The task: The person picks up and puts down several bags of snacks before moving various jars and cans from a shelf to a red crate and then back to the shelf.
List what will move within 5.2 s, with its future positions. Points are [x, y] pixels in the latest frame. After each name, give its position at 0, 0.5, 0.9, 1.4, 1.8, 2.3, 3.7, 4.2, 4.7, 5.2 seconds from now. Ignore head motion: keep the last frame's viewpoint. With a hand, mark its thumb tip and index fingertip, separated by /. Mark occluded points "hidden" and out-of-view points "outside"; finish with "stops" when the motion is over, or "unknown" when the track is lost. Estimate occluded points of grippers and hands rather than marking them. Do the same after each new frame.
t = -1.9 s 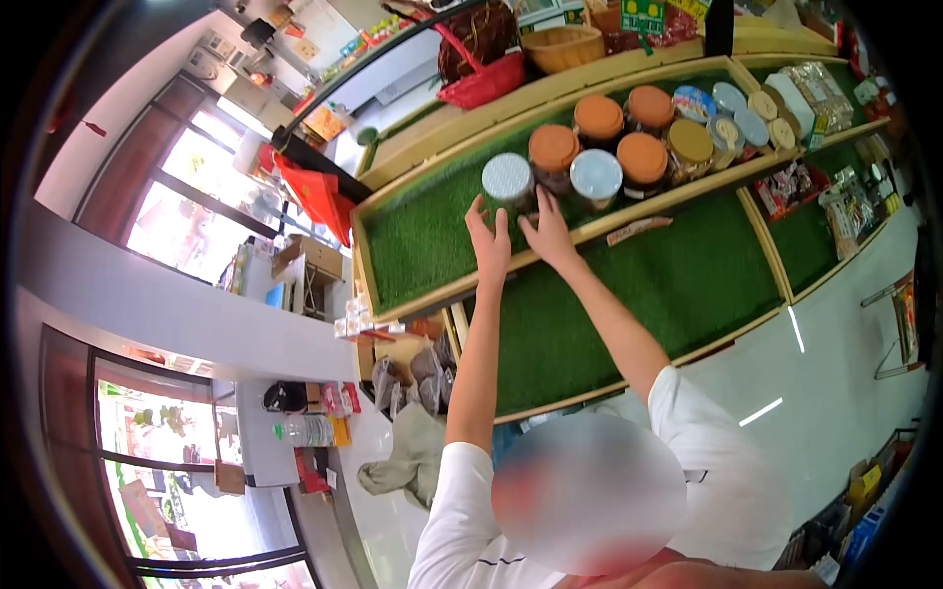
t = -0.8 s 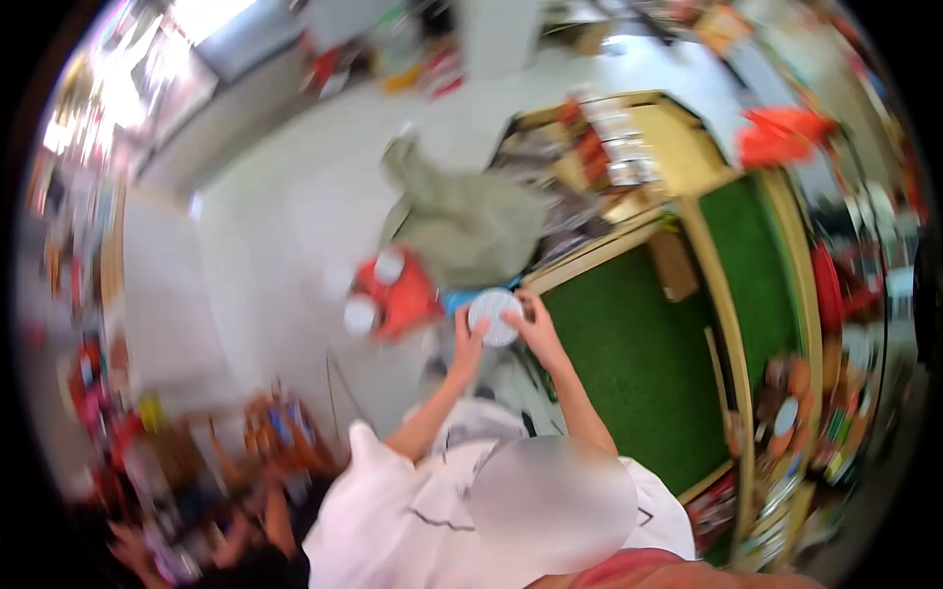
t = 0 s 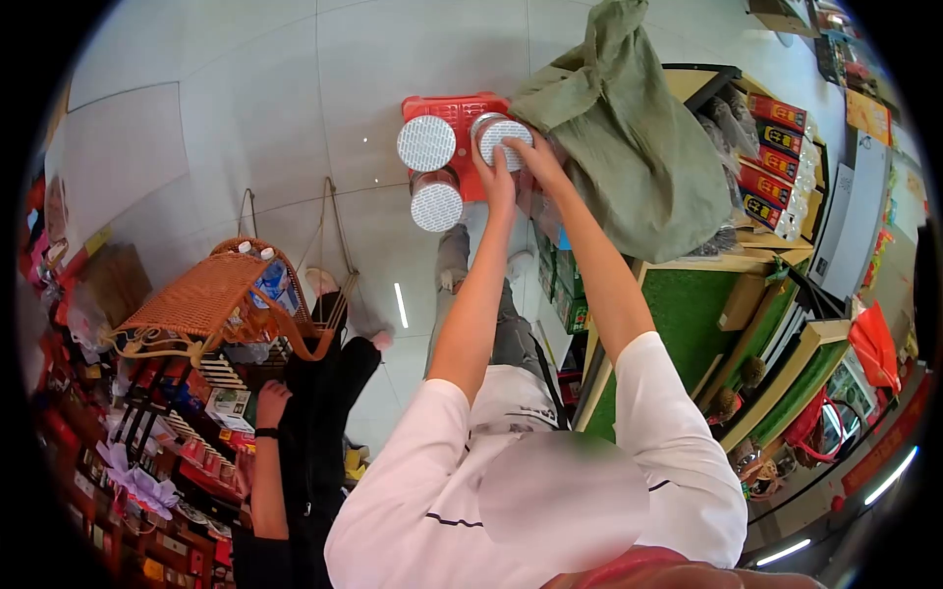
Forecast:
short can with silver lid: [728, 484] [728, 484] [728, 484] [728, 484] [728, 484] [728, 487] [656, 436] [593, 349] [560, 260] [535, 199]
left hand: [495, 147]/[472, 138] [498, 141]/[493, 134] [507, 161]/[491, 161] [612, 362]/[608, 349] [709, 494]/[721, 493] [725, 495]/[738, 481] [628, 420]/[626, 396] [574, 345]/[554, 310] [541, 263]/[522, 234] [518, 207]/[502, 187]
right hand: [507, 139]/[514, 121] [524, 182]/[532, 160] [540, 316]/[545, 298] [656, 420]/[659, 417] [706, 497]/[707, 495] [720, 492]/[721, 488] [643, 424]/[662, 403] [575, 327]/[585, 300] [544, 254]/[555, 230] [518, 205]/[540, 181]

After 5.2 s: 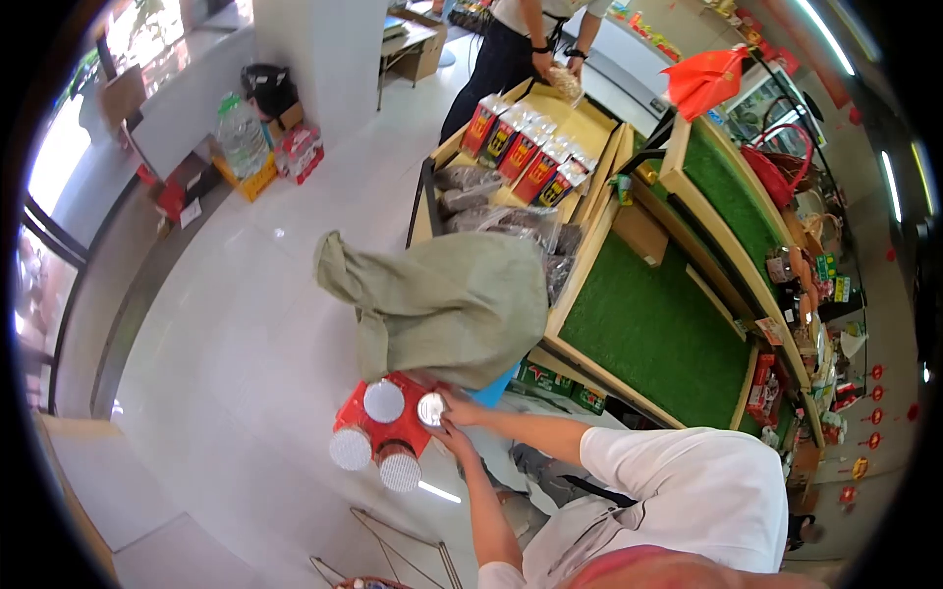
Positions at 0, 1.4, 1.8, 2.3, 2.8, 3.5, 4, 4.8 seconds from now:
short can with silver lid: [432, 409] [485, 411] hidden hidden hidden hidden hidden hidden
left hand: [440, 418]/[423, 417] [535, 451]/[526, 451] [729, 354]/[724, 354] [792, 271]/[785, 251] [783, 246]/[777, 243] [788, 249]/[780, 248] stops
right hand: [440, 416]/[434, 388] [565, 440]/[555, 426] [763, 337]/[761, 332] [788, 277]/[798, 286] [790, 282]/[795, 281] stops

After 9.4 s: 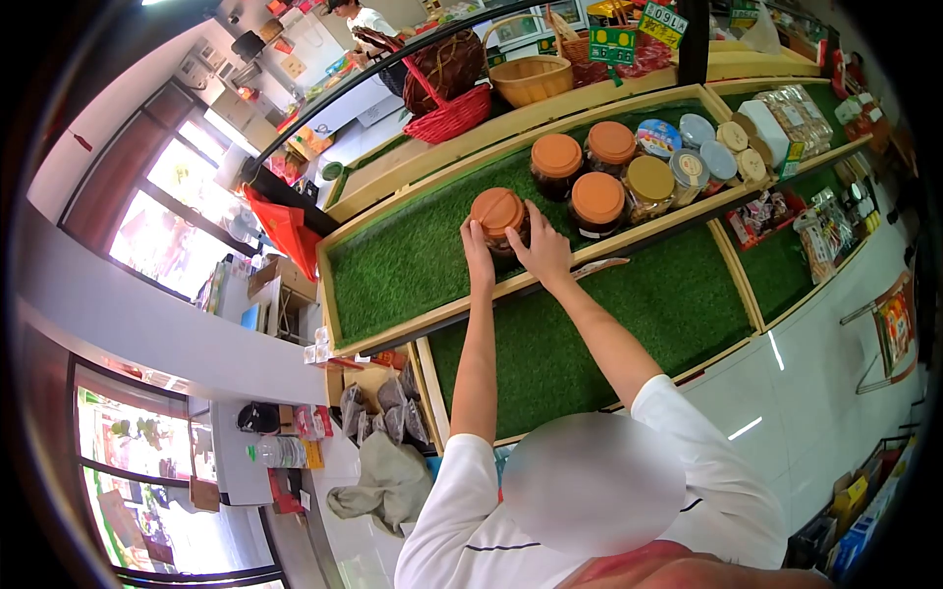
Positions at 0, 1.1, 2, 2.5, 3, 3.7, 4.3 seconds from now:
orange-lidded jar with brown contents: [498, 218] [453, 285] [460, 558] [415, 557] [421, 546] [421, 547] [431, 550]
left hand: [469, 223]/[477, 216] [450, 292]/[421, 274] [464, 558]/[472, 550] [419, 554]/[425, 551] [428, 543]/[433, 544] [429, 552]/[437, 550] [448, 556]/[452, 550]
right hand: [509, 230]/[533, 201] [480, 283]/[483, 243] [466, 548]/[464, 524] [415, 547]/[420, 529] [417, 526]/[427, 529] [418, 531]/[427, 527] [428, 535]/[433, 530]

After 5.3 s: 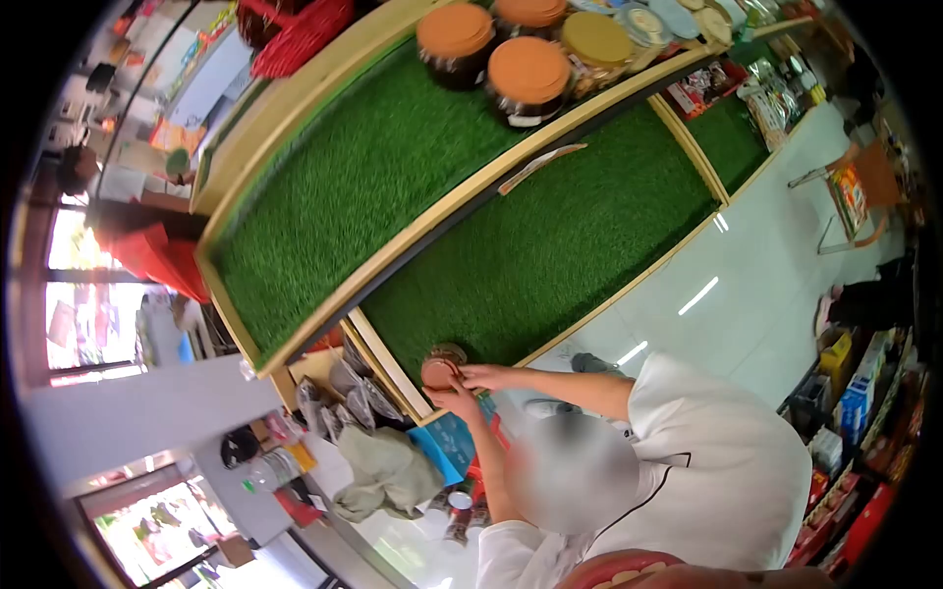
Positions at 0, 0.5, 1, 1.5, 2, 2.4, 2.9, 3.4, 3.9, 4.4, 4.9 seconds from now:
orange-lidded jar with dark contents: [528, 81] [528, 81] [521, 78] [520, 78] [526, 78] [519, 90] [492, 114] [488, 111] [483, 233] [504, 458] [509, 492]
left hand: [453, 374]/[424, 383] [487, 344]/[457, 340] [537, 122]/[507, 92] [499, 121]/[482, 118] [496, 121]/[483, 121] [485, 118]/[472, 105] [479, 120]/[448, 103] [471, 119]/[454, 108] [458, 304]/[420, 233] [491, 497]/[487, 462] [494, 527]/[494, 498]
right hand: [460, 385]/[455, 370] [604, 263]/[604, 254] [526, 95]/[553, 44] [516, 93]/[546, 51] [512, 94]/[541, 51] [522, 118]/[536, 74] [512, 130]/[539, 64] [499, 138]/[532, 60] [526, 286]/[504, 162] [510, 476]/[482, 440] [492, 515]/[480, 487]

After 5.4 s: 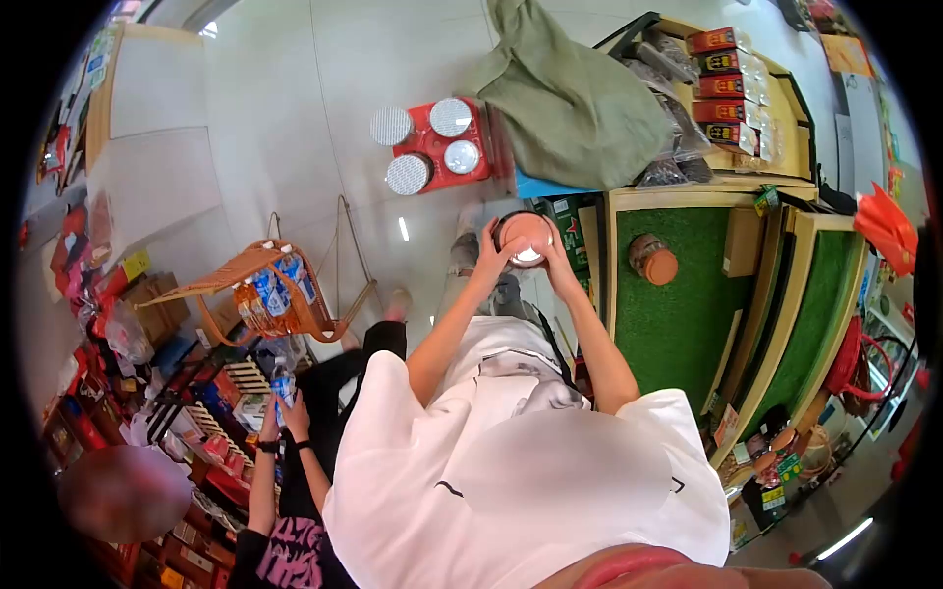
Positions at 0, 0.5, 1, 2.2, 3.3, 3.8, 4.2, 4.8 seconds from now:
orange-lidded jar with dark contents: [523, 239] [476, 180] [489, 204] [640, 298] [641, 280] stops
left hand: [514, 240]/[493, 220] [470, 180]/[451, 171] [483, 201]/[468, 187] [644, 313]/[640, 291] [584, 323]/[594, 307] [569, 389]/[578, 378] [655, 478]/[665, 476] [787, 438]/[794, 415]
right hand: [535, 242]/[541, 218] [486, 179]/[486, 152] [501, 209]/[510, 180] [653, 322]/[661, 312] [548, 393]/[546, 387] [530, 437]/[527, 427] [610, 466]/[611, 455] [774, 452]/[768, 434]

